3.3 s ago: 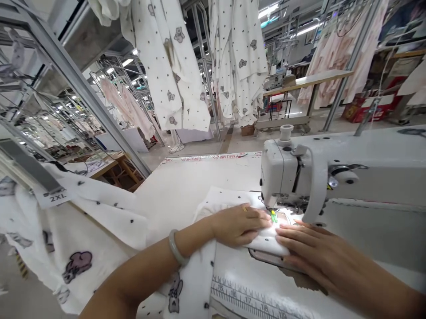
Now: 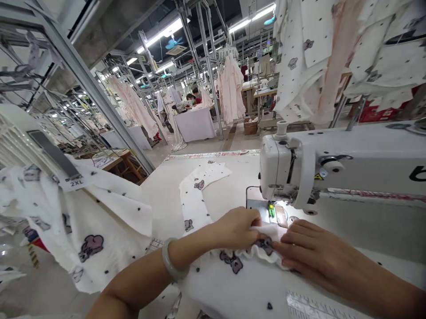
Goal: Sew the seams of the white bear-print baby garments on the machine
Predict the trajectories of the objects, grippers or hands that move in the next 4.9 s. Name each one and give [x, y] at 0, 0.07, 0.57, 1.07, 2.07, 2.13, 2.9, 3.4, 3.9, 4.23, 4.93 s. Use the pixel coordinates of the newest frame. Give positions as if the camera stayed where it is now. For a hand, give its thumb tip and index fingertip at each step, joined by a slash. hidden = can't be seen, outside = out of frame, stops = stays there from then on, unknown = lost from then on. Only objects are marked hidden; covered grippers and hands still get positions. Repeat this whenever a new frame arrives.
small white bear-print garment piece with ruffle: [230, 261] [230, 261] [231, 268] [233, 258] [233, 249] [234, 249] [235, 242] [232, 239] [224, 223] [212, 248] [238, 262]
left hand: [264, 237]/[256, 234] [267, 233]/[260, 227] [264, 240]/[275, 235] [262, 228]/[274, 225] [260, 227]/[272, 230] [260, 227]/[272, 229] [259, 221]/[272, 221] [257, 215]/[270, 214] [194, 197]/[194, 193] [222, 315]/[211, 312] [268, 261]/[276, 234]
right hand: [284, 260]/[275, 253] [283, 257]/[277, 255] [283, 248]/[276, 244] [283, 240]/[273, 228] [285, 236]/[276, 228] [286, 235]/[279, 230] [285, 238]/[276, 229] [289, 232]/[285, 231] [285, 248]/[276, 238] [271, 276]/[251, 241] [280, 245]/[268, 232]

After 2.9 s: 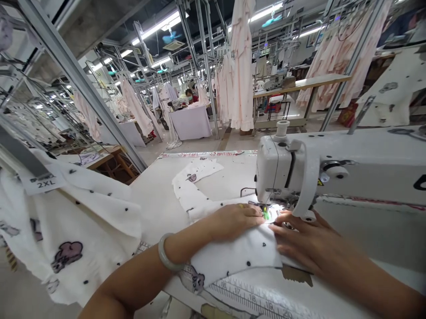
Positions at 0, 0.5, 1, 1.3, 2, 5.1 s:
small white bear-print garment piece with ruffle: [228, 246] [224, 242] [217, 225] [203, 251] [230, 267] hidden
large white bear-print garment: [70, 230] [70, 230] [70, 230] [70, 230] [70, 230] [184, 246]
left hand: [252, 224]/[265, 224] [250, 218]/[264, 217] [186, 198]/[186, 194] outside [261, 266]/[270, 238] [76, 176]/[112, 171]
right hand: [279, 242]/[270, 233] [283, 236]/[278, 235] [279, 254]/[269, 242] [264, 283]/[244, 246] [273, 250]/[262, 236] unknown

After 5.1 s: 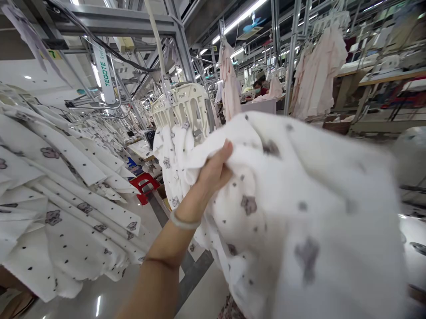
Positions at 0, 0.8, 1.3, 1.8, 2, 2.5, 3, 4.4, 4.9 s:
large white bear-print garment: [280, 208] [262, 209] [261, 201] [260, 195] [264, 191] [263, 189] [262, 191] [256, 193] [262, 191]
left hand: [220, 138]/[229, 141] [343, 215]/[350, 208] [340, 206]/[335, 203] [373, 220]/[351, 217] [360, 231]/[347, 226] [360, 235]/[348, 230] [368, 234]/[353, 228] [357, 220]/[353, 222] [357, 223]/[362, 217]

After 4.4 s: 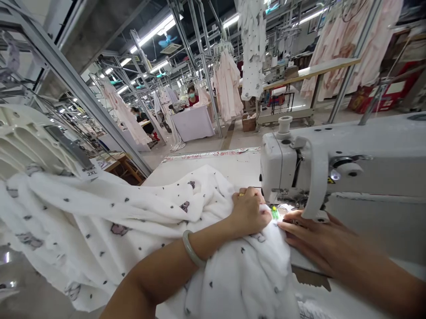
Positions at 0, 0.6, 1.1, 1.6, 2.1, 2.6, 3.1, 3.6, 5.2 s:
large white bear-print garment: [180, 226] [177, 227] [177, 237] [180, 234] [179, 225] [176, 228] stops
left hand: [265, 212]/[262, 215] [263, 220]/[265, 211] [272, 252]/[270, 250] [275, 270]/[280, 267] [276, 234]/[276, 227] [252, 232]/[261, 233] [255, 231]/[271, 225] [274, 220]/[260, 233] [270, 244]/[278, 242]
right hand: [291, 237]/[278, 230] [300, 259]/[287, 248] unknown

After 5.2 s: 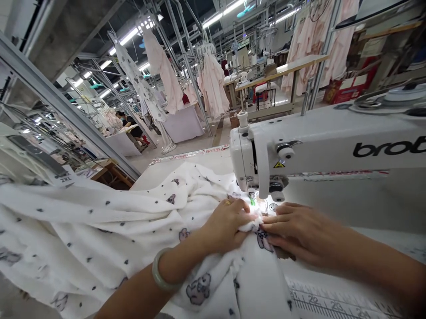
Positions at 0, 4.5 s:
large white bear-print garment: [160, 226] [160, 247]
left hand: [247, 229]/[255, 226] outside

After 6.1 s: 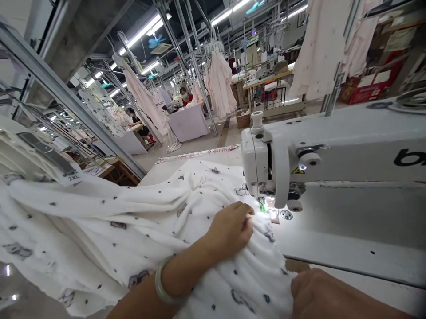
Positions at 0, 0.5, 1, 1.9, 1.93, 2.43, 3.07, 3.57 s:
large white bear-print garment: [170, 230] [169, 231] [169, 227] [168, 228] [167, 229] [170, 221] [170, 227] [169, 225]
left hand: [244, 220]/[252, 215] [251, 228]/[266, 226] [246, 218]/[264, 217] [251, 231]/[269, 226] [250, 228]/[268, 224] [248, 215]/[260, 218] [238, 223]/[247, 220] [254, 234]/[269, 227]

